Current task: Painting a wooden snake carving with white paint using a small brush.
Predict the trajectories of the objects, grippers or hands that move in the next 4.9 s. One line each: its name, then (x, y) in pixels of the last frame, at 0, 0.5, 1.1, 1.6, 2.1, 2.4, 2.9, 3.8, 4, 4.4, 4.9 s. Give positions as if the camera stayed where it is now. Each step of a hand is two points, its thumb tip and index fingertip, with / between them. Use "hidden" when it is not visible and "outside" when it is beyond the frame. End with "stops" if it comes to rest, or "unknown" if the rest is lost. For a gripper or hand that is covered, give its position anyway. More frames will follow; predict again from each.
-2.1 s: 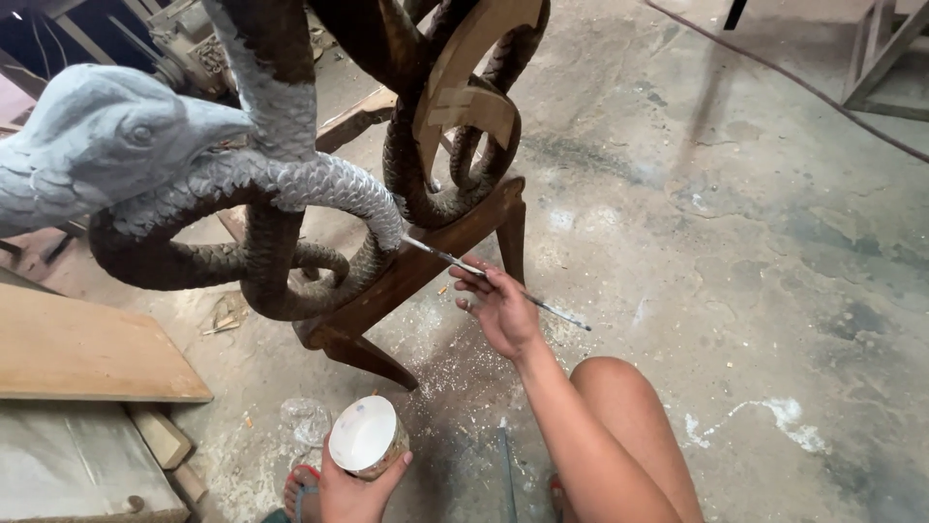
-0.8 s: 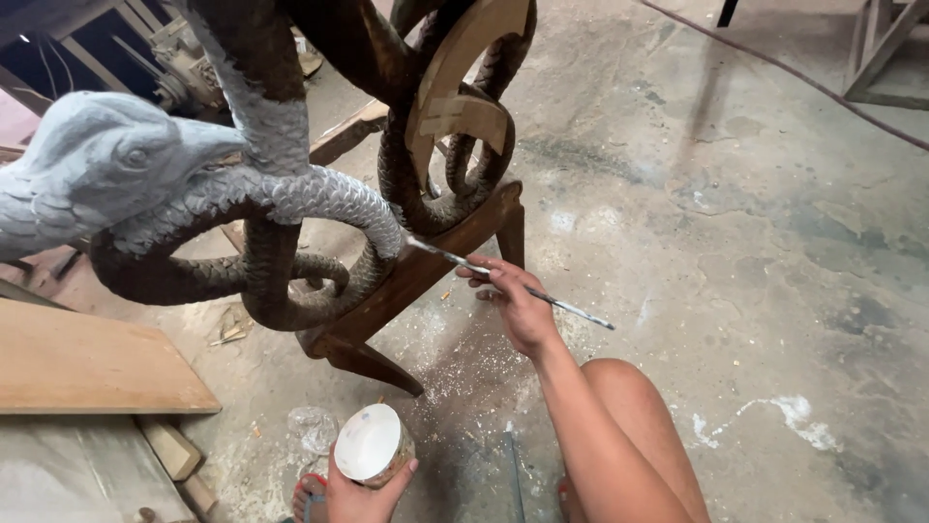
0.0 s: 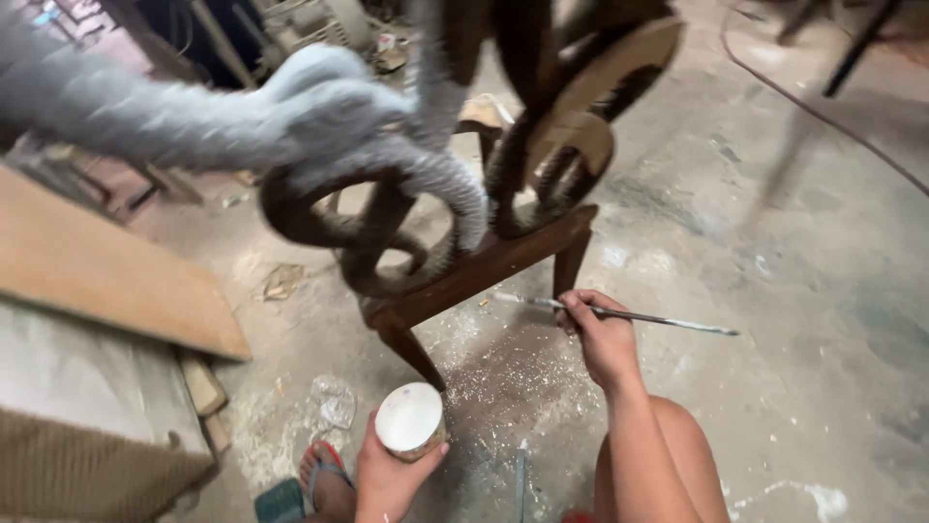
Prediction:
long thin paintbrush: (615, 314) (530, 369) (489, 395) (562, 338) (577, 303) (573, 298) (565, 300) (560, 303) (553, 312) (552, 315) (564, 318)
right hand: (570, 301)/(562, 300) (460, 395)/(468, 406) (436, 423)/(444, 424) (515, 351)/(515, 363) (559, 287)/(543, 282) (559, 281)/(543, 275) (553, 283)/(534, 280) (544, 282)/(528, 277) (537, 292)/(521, 288) (537, 297)/(521, 292) (552, 298)/(537, 292)

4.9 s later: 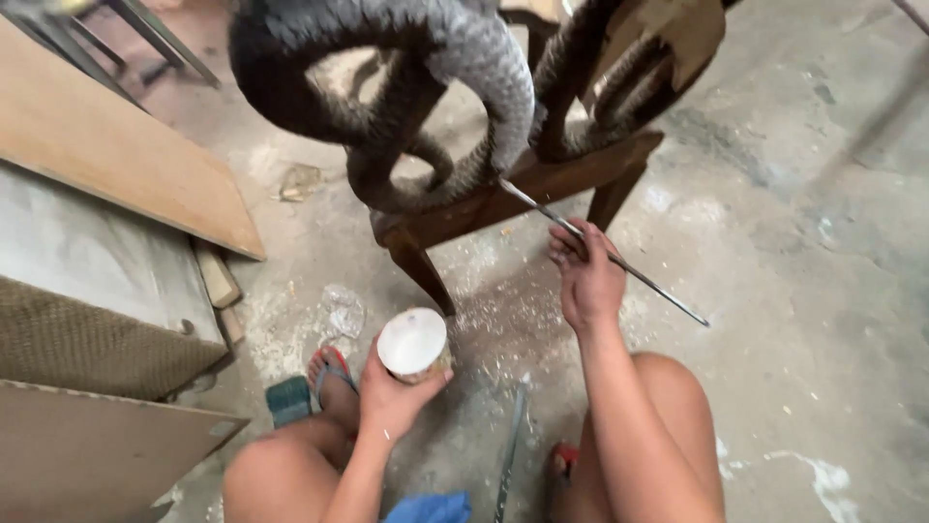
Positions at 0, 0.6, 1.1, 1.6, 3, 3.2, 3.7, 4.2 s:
long thin paintbrush: (604, 251) (598, 260) (598, 256) (599, 250) (593, 235) (600, 233) (592, 240) (600, 238)
paper cup of white paint: (414, 346) (403, 356) (393, 357) (393, 363) stops
left hand: (445, 374)/(400, 328) (434, 383)/(387, 343) (424, 385)/(392, 356) (424, 391)/(394, 360) (418, 393)/(396, 367) (417, 394)/(397, 369) (424, 391)/(406, 370) (420, 396)/(399, 373)
right hand: (594, 227)/(578, 219) (585, 232)/(564, 223) (587, 229)/(567, 219) (579, 223)/(558, 216) (567, 212)/(557, 199) (574, 214)/(565, 195) (570, 220)/(561, 204) (568, 220)/(562, 204)

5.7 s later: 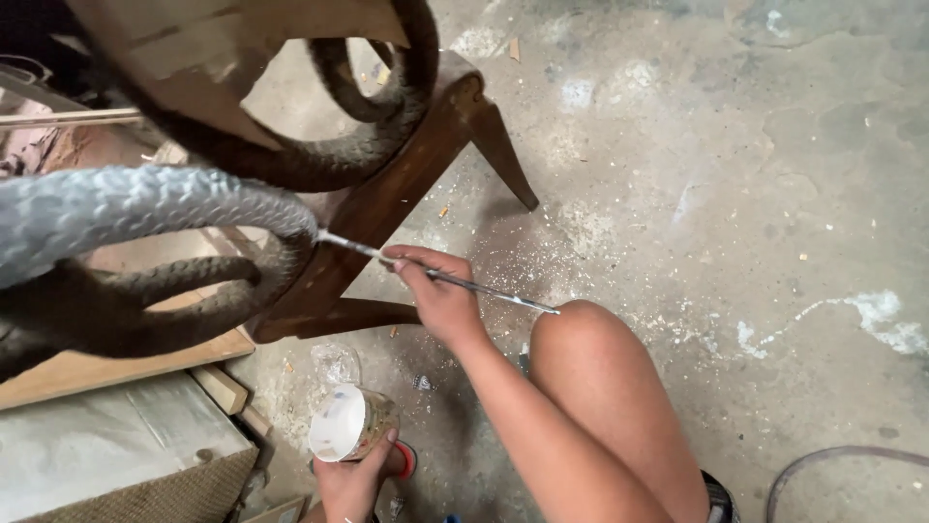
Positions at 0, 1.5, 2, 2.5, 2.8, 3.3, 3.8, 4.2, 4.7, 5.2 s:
long thin paintbrush: (437, 275) (284, 469) (312, 432) (359, 380) (265, 420) (241, 405) (241, 411) (211, 436) (220, 451) (220, 407)
paper cup of white paint: (348, 424) (318, 424) (324, 395) (326, 388) (322, 392) (321, 398) stops
left hand: (389, 439)/(363, 422) (347, 440)/(277, 408) (355, 420)/(287, 382) (360, 413)/(286, 378) (356, 417)/(283, 382) (355, 422)/(281, 385) stops
right hand: (399, 267)/(385, 254) (260, 483)/(265, 474) (287, 437)/(288, 424) (325, 369)/(306, 345) (240, 395)/(196, 366) (220, 384)/(176, 360) (216, 387)/(173, 360) (184, 408)/(142, 383) (187, 406)/(131, 386) (204, 388)/(157, 364)

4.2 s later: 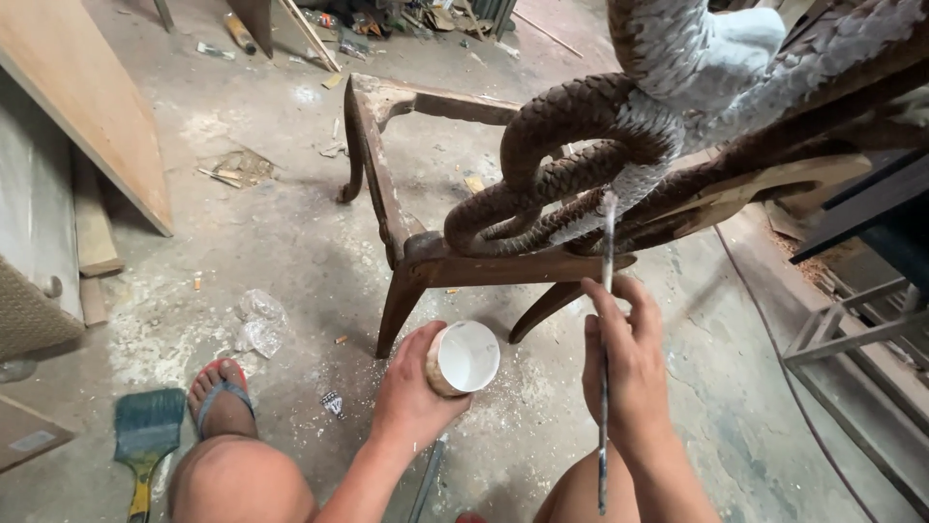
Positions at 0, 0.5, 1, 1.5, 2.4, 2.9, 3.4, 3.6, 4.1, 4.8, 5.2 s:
long thin paintbrush: (604, 346) (618, 361) (579, 329) (603, 346) (619, 345) (618, 344) (584, 332) (572, 314) (591, 324) (596, 335) (600, 339)
right hand: (595, 316)/(590, 282) (606, 319)/(599, 281) (571, 309)/(570, 272) (589, 311)/(587, 280) (603, 307)/(599, 277) (604, 307)/(599, 279) (576, 295)/(573, 262) (563, 286)/(563, 252) (580, 292)/(578, 264) (584, 298)/(584, 267) (590, 307)/(588, 274)

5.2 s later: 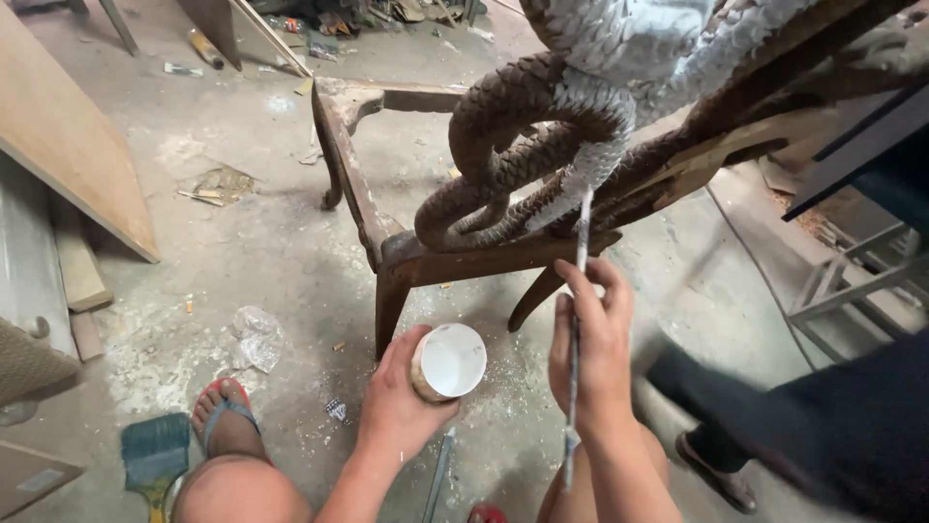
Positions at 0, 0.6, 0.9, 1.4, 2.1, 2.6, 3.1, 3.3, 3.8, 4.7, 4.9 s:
long thin paintbrush: (575, 333) (595, 338) (580, 332) (585, 334) (646, 387) (621, 369) (646, 352) (587, 359) (545, 314) (628, 227) (570, 221)
right hand: (563, 300)/(558, 267) (581, 294)/(574, 259) (567, 298)/(559, 262) (570, 295)/(564, 260) (538, 374)/(532, 371) (541, 362)/(532, 365) (615, 333)/(601, 327) (561, 329)/(560, 290) (521, 289)/(545, 255) (571, 232)/(574, 228) (544, 228)/(548, 224)

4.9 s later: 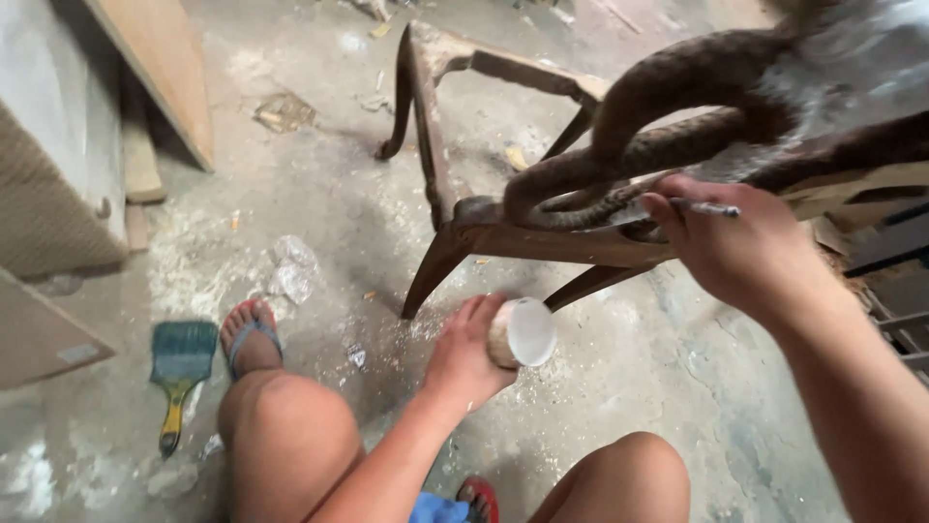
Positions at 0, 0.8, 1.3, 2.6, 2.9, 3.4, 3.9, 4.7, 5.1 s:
long thin paintbrush: (682, 205) (643, 200) (656, 197) (655, 210) (668, 213) (670, 218) (662, 210) (686, 234) (727, 248)
right hand: (655, 206)/(654, 205) (626, 194)/(652, 197) (634, 194)/(656, 204) (638, 205)/(648, 203) (648, 208)/(657, 213) (648, 208)/(665, 217) (648, 198)/(672, 204) (661, 211)/(676, 215) (685, 219)/(703, 234)

